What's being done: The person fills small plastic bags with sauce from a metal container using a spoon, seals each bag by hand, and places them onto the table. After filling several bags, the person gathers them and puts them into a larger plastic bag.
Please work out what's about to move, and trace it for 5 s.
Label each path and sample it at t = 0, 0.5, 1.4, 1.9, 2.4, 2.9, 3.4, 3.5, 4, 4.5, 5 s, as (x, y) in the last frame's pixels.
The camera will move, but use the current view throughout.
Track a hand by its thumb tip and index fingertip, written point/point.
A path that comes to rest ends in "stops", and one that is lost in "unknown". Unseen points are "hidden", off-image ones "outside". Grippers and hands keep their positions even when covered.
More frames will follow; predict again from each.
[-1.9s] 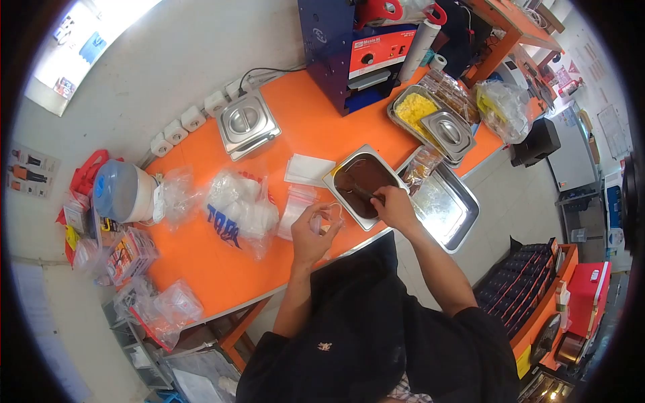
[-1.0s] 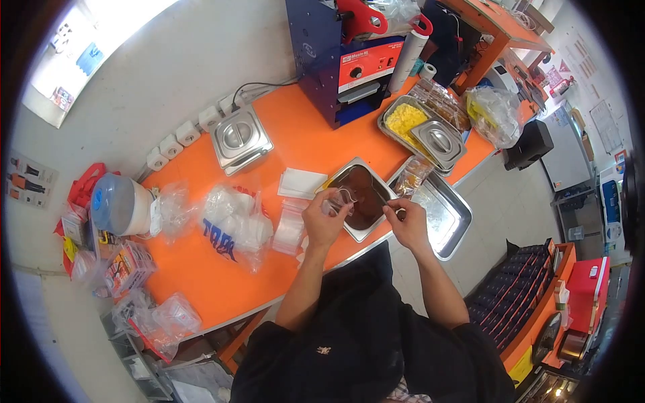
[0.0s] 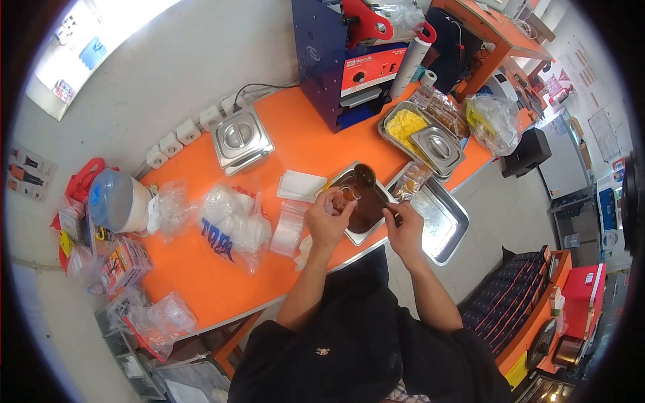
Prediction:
small black ladle: (378, 191) (362, 206) stops
small clear zip bag: (343, 199) (362, 206) (373, 219) (421, 190) (413, 183) (409, 184) (406, 187) (406, 187) (406, 187) hidden hidden
small clear zip bag: hidden hidden hidden hidden hidden hidden hidden hidden (331, 248) (339, 212) (343, 209)
crumpled white tissue: (303, 254) (303, 254) (303, 254) (315, 248) (314, 253) (316, 253) hidden hidden hidden hidden (310, 269)
left hand: (353, 202)/(338, 189) (358, 208)/(350, 197) (372, 216)/(371, 215) (317, 259)/(314, 238) (311, 251)/(308, 248) (312, 252)/(310, 248) (318, 254)/(299, 220) (331, 259)/(317, 222) (336, 255)/(341, 231) (342, 251)/(343, 232) (335, 228)/(339, 227)
right hand: (384, 213)/(388, 206) (375, 206)/(376, 197) (380, 217)/(388, 193) (427, 193)/(434, 185) (412, 184)/(417, 179) (413, 177)/(421, 167) (355, 234)/(354, 222) (339, 244)/(336, 232) (338, 236)/(339, 228) (350, 216)/(355, 212) (356, 213)/(358, 216)

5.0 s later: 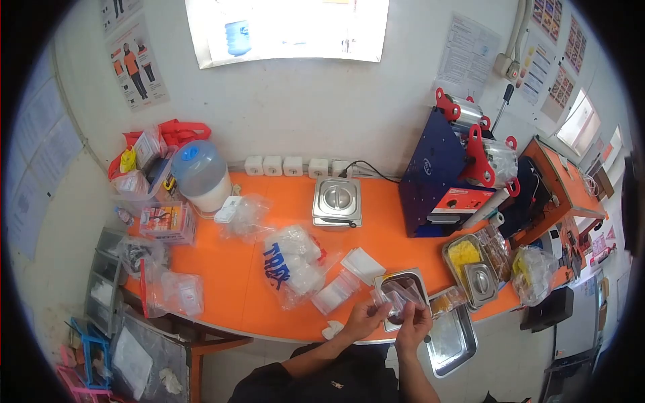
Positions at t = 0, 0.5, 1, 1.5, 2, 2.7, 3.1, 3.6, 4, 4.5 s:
small black ladle: (418, 301) (418, 301) (418, 301) (418, 301) (418, 301) (418, 301) (408, 295) (408, 295) (433, 290) (436, 294)
small clear zip bag: (403, 296) (410, 307) (411, 305) (395, 328) (398, 326) (392, 324) (369, 310) (373, 301) (393, 293) (400, 291)
left hand: (388, 308)/(390, 308) (398, 317)/(402, 308) (396, 321)/(396, 316) (394, 342)/(395, 341) (392, 331)/(385, 333) (387, 337)/(392, 319) (373, 319)/(376, 301) (378, 308)/(379, 290) (393, 299)/(393, 284) (403, 297)/(402, 283)
right hand: (411, 303)/(410, 306) (421, 309)/(419, 311) (418, 310)/(422, 311) (396, 337)/(399, 340) (400, 333)/(405, 337) (400, 327)/(405, 329) (412, 306)/(414, 300) (407, 306)/(409, 303) (428, 304)/(430, 301) (426, 310)/(429, 306)

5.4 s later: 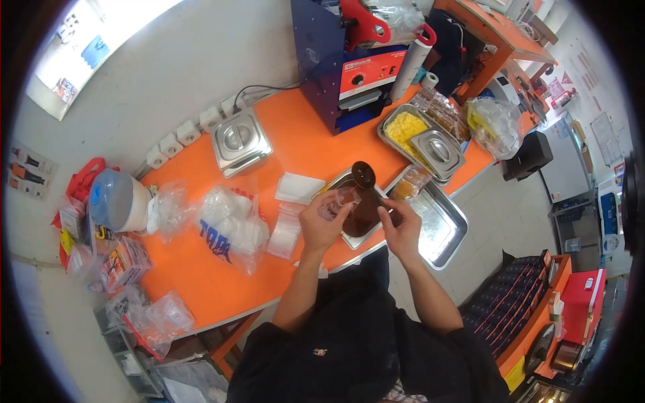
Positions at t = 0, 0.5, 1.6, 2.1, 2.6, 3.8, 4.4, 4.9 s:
small black ladle: (377, 191) (359, 212) stops
small clear zip bag: (343, 199) (354, 213) (365, 226) (417, 200) (405, 191) stops
small clear zip bag: hidden hidden hidden (347, 233) (348, 233) (364, 253) (376, 246) (365, 247)
left hand: (349, 205)/(336, 191) (355, 221)/(348, 205) (364, 224)/(365, 224) (351, 232)/(355, 209) (355, 235)/(349, 223) (372, 254)/(371, 254) (365, 249)/(359, 256) (365, 255)/(360, 239)
right hand: (381, 211)/(382, 202) (374, 215)/(372, 209) (371, 229)/(381, 194) (422, 203)/(428, 193) (404, 186)/(410, 181) (373, 254)/(378, 253) (382, 254)/(386, 256) (374, 245)/(384, 249)

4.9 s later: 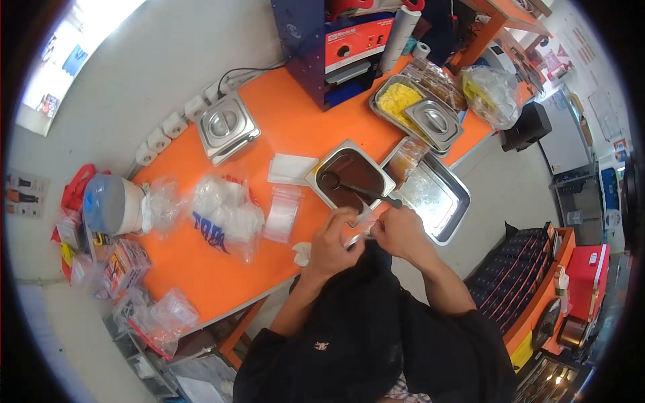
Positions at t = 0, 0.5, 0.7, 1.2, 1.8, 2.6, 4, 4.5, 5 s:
small black ladle: (358, 190) (346, 187) (346, 178) (347, 184) (365, 171) (364, 172) (356, 189) stops
small clear zip bag: (363, 226) (324, 224) (320, 224) (315, 212) (327, 187) (335, 177) (356, 202) (366, 208) (410, 163)
left hand: (364, 235)/(357, 218) (334, 232)/(322, 209) (327, 232)/(316, 210) (324, 219)/(314, 197) (333, 194)/(318, 180) (342, 184)/(328, 170) (344, 202)/(343, 200) (365, 205)/(365, 202) (337, 224)/(329, 195)
right hand: (373, 224)/(384, 227) (361, 191)/(356, 183) (364, 186)/(359, 179) (356, 190)/(356, 185) (374, 181)/(375, 174) (378, 184)/(379, 176) (369, 199)/(379, 170) (373, 206)/(380, 177) (418, 167)/(424, 158)

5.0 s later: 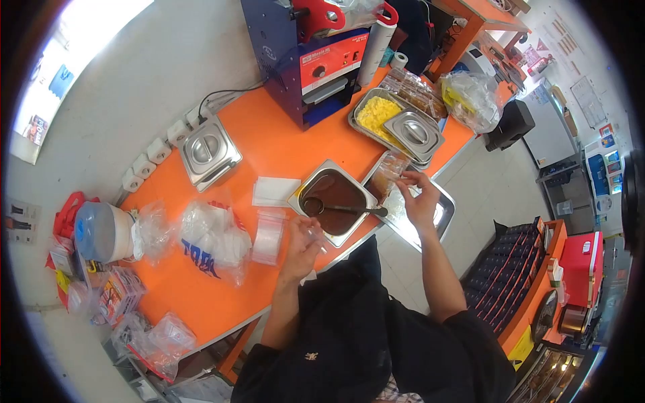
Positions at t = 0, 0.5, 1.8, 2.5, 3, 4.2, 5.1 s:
small black ladle: (342, 209) (342, 209) (342, 209) (342, 209) (342, 209) (331, 206) (352, 191)
small clear zip bag: (310, 236) (328, 233) (344, 263) (349, 254) (339, 254) (289, 236) (317, 203)
left hand: (321, 246)/(311, 219) (319, 232)/(317, 228) (351, 267)/(347, 265) (346, 256)/(340, 261) (341, 261)/(331, 249) (303, 238)/(288, 222) (325, 210)/(311, 196)
right hand: (398, 184)/(404, 174) (374, 189)/(381, 176) (351, 271)/(357, 270) (357, 260)/(363, 259) (353, 250)/(362, 252) (343, 212)/(341, 204) (364, 208)/(364, 196)

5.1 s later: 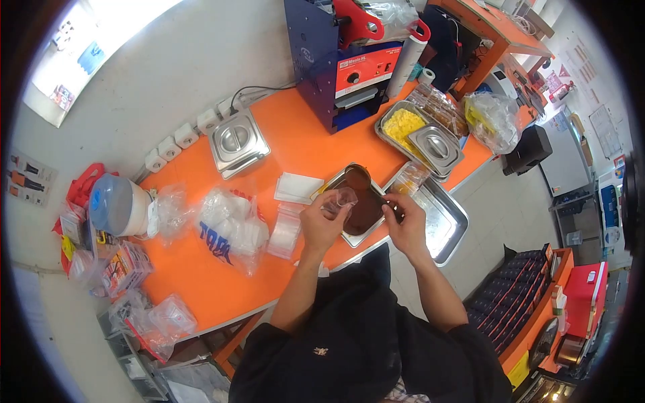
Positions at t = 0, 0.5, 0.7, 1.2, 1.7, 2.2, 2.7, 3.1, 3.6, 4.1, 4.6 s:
small black ladle: (375, 192) (373, 191) (374, 192) (360, 204) stops
small clear zip bag: (341, 199) (346, 196) (346, 197) (351, 210) (365, 224) (364, 233) (392, 228) (409, 188) (403, 187) stops
stack of empty zip bags: (285, 231) (285, 231) (285, 231) (285, 231) (285, 231) (285, 231) (285, 231) (289, 221) (292, 224) (303, 246) (315, 248)
left hand: (347, 207)/(336, 193) (352, 203)/(341, 189) (351, 204)/(337, 190) (353, 215)/(341, 203) (351, 226)/(352, 221) (363, 230)/(363, 227) (351, 230)/(345, 217) (304, 234)/(275, 214) (301, 232)/(279, 217) (314, 253)/(291, 230) (321, 253)/(299, 229)
right hand: (385, 208)/(386, 198) (386, 208)/(386, 198) (384, 211)/(385, 200) (368, 216)/(370, 207) (379, 224)/(387, 207) (371, 231)/(381, 203) (401, 227)/(407, 209) (415, 192)/(424, 184) (390, 195)/(399, 182) (318, 244)/(316, 234) (324, 250)/(322, 238)

